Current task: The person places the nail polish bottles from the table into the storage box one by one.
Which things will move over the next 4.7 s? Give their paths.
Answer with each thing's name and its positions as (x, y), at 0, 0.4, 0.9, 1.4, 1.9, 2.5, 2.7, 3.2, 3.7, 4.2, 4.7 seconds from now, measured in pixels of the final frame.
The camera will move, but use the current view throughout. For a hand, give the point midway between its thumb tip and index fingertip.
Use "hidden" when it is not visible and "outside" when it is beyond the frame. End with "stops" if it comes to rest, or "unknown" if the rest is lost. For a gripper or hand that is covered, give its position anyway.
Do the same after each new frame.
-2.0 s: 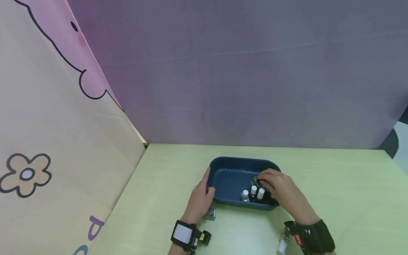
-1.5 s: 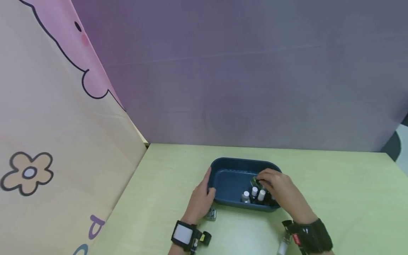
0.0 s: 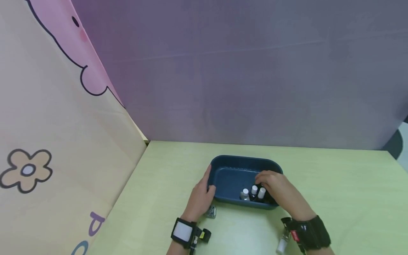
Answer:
pale gold nail polish bottle with white cap: (283, 242) (283, 242) (283, 242) (283, 242) (283, 242) (283, 242) (283, 242) (283, 242) (283, 235) (281, 233) (279, 232)
right hand: (259, 183) (259, 183) (264, 183) (277, 196) (280, 217) (281, 229) (280, 229) (283, 231) (284, 232) (280, 233) (275, 238)

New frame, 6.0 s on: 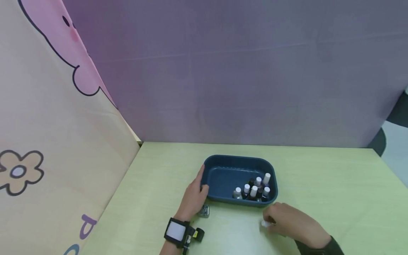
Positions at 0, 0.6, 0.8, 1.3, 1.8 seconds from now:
pale gold nail polish bottle with white cap: (268, 224) (262, 214) (261, 213) (260, 208) (253, 192)
right hand: (269, 229) (264, 220) (261, 218) (258, 210) (253, 193)

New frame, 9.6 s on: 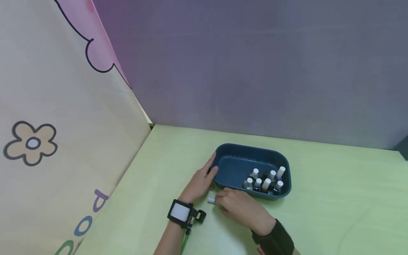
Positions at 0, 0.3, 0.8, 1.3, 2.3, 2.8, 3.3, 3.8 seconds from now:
gray nail polish bottle with white cap: (214, 200) (213, 201) (215, 208) (220, 213) (224, 207) (225, 202) (232, 189) (240, 178)
right hand: (219, 208) (218, 213) (218, 210) (223, 215) (225, 211) (226, 206) (230, 190) (239, 179)

